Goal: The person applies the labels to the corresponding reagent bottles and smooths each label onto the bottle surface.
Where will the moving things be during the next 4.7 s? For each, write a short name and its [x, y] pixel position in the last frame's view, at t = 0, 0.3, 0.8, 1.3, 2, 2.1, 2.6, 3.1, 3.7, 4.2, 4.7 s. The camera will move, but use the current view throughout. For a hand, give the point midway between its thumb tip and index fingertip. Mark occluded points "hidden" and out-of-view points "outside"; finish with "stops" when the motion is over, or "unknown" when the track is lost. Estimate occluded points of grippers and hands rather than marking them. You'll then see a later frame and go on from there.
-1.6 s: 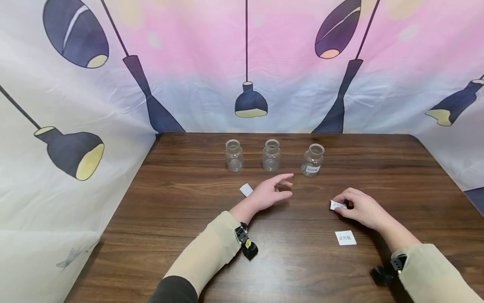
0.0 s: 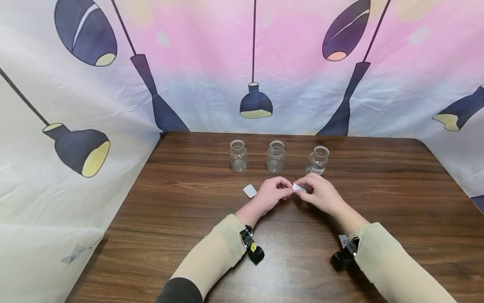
white printed label: [299, 189] [297, 188] [292, 187] stops

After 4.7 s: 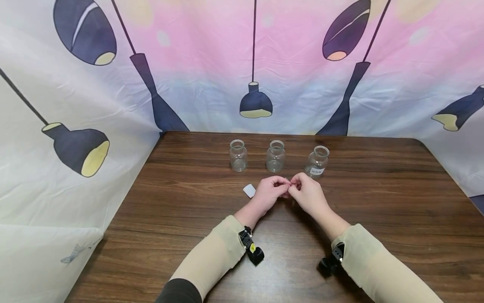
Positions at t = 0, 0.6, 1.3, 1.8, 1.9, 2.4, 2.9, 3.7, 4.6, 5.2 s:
white printed label: [290, 185] [289, 184] [290, 185] [289, 185] [289, 186] [291, 184] [294, 181] [299, 181] stops
white label backing paper: hidden hidden hidden hidden hidden [286, 186] [282, 185] [267, 184] [253, 187] [245, 188]
left hand: [285, 186] [284, 185] [284, 187] [283, 188] [283, 188] [276, 189] [269, 188] [256, 189] [242, 192] [236, 191]
right hand: [287, 186] [286, 187] [286, 188] [284, 189] [285, 189] [291, 185] [295, 182] [302, 182] stops

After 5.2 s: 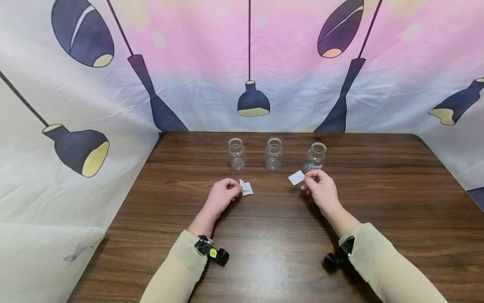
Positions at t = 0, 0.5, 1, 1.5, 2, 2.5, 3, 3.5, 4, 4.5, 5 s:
white printed label: [296, 178] [296, 176] [295, 171] [290, 171] [284, 173] [283, 171] [280, 172] [280, 170] [277, 168] [276, 166] [275, 163]
left hand: [234, 189] [229, 184] [264, 182] [277, 174] [278, 172] [276, 172] [269, 169] [269, 168] [266, 166] [265, 165] [264, 162]
right hand: [300, 179] [300, 177] [298, 174] [293, 173] [281, 176] [279, 177] [283, 172] [281, 171] [278, 168] [278, 166] [275, 164]

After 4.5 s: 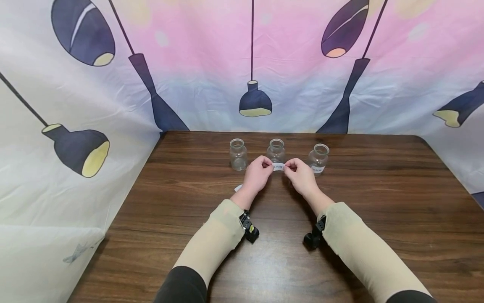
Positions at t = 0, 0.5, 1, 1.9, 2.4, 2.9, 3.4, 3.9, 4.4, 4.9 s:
left hand: [266, 166] [265, 163] [263, 162] [263, 157] [264, 153] [263, 153] [261, 152] [263, 156] stops
right hand: [280, 168] [277, 165] [277, 164] [278, 160] [276, 154] stops

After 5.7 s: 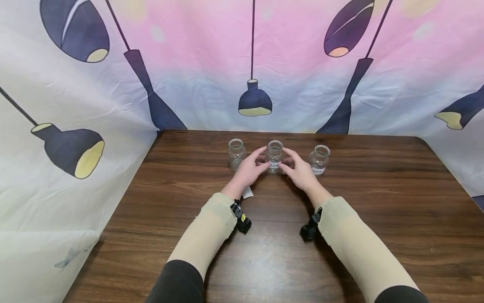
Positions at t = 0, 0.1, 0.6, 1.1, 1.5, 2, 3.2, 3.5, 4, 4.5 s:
left hand: [262, 155] [263, 155] [262, 155] [263, 156] [263, 155] [259, 156] [261, 171] [259, 174] [254, 177] [247, 179]
right hand: [275, 156] [276, 157] [275, 157] [275, 158] [275, 156] [277, 159] [294, 177] [299, 182] [312, 188] [323, 196]

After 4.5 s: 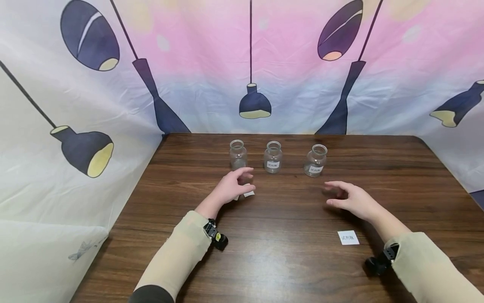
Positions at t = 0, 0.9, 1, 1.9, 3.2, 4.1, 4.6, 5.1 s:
white printed label: [348, 237] [348, 237] [348, 237] [345, 229] [343, 222] [327, 208] [314, 199] [304, 194]
right hand: [321, 193] [331, 214] [333, 216] [335, 222] [335, 222] [318, 208] [305, 199] [294, 193]

